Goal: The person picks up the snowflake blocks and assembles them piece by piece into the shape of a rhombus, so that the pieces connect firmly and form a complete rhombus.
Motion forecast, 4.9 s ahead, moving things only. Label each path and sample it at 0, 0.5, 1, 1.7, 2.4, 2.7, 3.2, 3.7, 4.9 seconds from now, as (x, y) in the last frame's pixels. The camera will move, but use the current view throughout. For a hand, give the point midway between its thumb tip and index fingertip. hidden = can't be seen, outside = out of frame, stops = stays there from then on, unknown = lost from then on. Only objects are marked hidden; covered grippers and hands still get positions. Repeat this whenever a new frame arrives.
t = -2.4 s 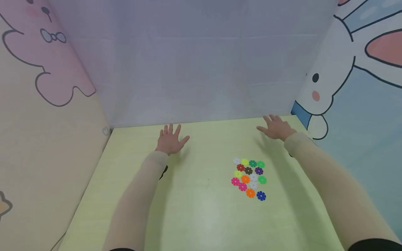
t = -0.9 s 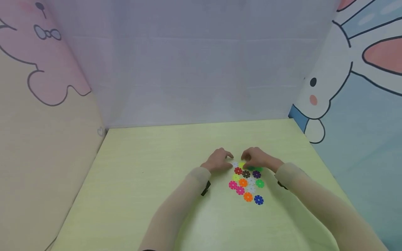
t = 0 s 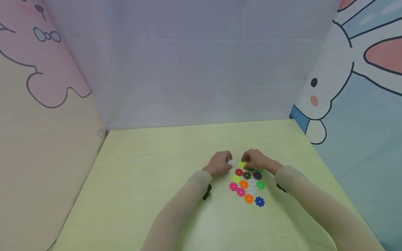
white snowflake block: (232, 162) (223, 161) (214, 160) (207, 159) (208, 159) stops
yellow snowflake block: (242, 165) (241, 163) (238, 162) (223, 157) (215, 158) (214, 158) (212, 158) (211, 158) (209, 159)
left hand: (231, 163) (222, 159) (212, 158) (206, 157) (205, 157) (205, 158) stops
right hand: (241, 165) (240, 163) (237, 161) (222, 157) (215, 158) (214, 158) (212, 158) stops

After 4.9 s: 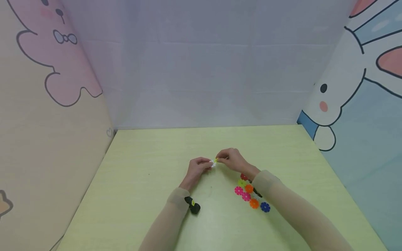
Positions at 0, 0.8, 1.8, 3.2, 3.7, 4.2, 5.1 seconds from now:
red snowflake block: (244, 176) (244, 176) (244, 176) (242, 173) (242, 172) (242, 172) (228, 161)
right hand: (216, 160) (213, 161) (231, 164) (240, 174) (240, 174) (240, 174) (227, 162)

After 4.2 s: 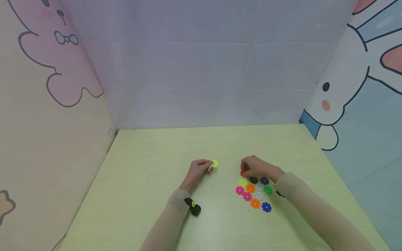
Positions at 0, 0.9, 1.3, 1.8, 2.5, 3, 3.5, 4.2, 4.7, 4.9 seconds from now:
red snowflake block: (243, 172) (229, 161) (223, 159) (221, 160) (220, 161) (219, 162) stops
right hand: (241, 174) (228, 162) (222, 159) (219, 160) (218, 161) (217, 163) stops

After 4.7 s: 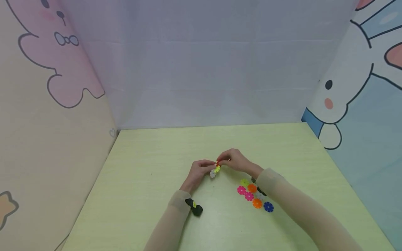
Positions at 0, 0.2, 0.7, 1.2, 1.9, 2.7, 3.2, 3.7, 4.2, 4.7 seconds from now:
teal green snowflake block: (260, 173) (260, 173) (260, 173) (260, 173) (260, 173) (260, 173) (259, 171) (258, 169) (259, 168) (250, 165)
right hand: (217, 162) (216, 162) (215, 163) (216, 163) (227, 161) (247, 166) (254, 171) (256, 170) (256, 168) (250, 163)

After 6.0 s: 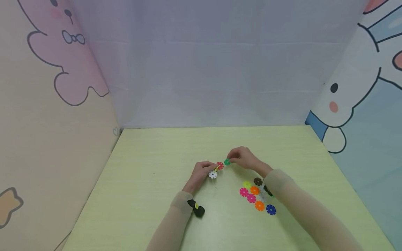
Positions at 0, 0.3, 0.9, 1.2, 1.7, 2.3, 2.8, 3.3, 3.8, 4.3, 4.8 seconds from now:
right hand: (227, 160) (226, 160) (224, 160) (223, 161) (224, 162) (222, 163) (221, 164) (221, 163) stops

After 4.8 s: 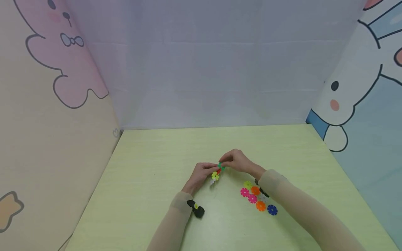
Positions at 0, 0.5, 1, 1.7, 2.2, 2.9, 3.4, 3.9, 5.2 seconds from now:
bright green snowflake block: hidden hidden hidden hidden (274, 177) (273, 174) (273, 175) (273, 173) (234, 163)
right hand: (219, 164) (218, 164) (220, 164) (236, 163) (255, 168) (269, 175) (270, 175) (271, 173) (234, 163)

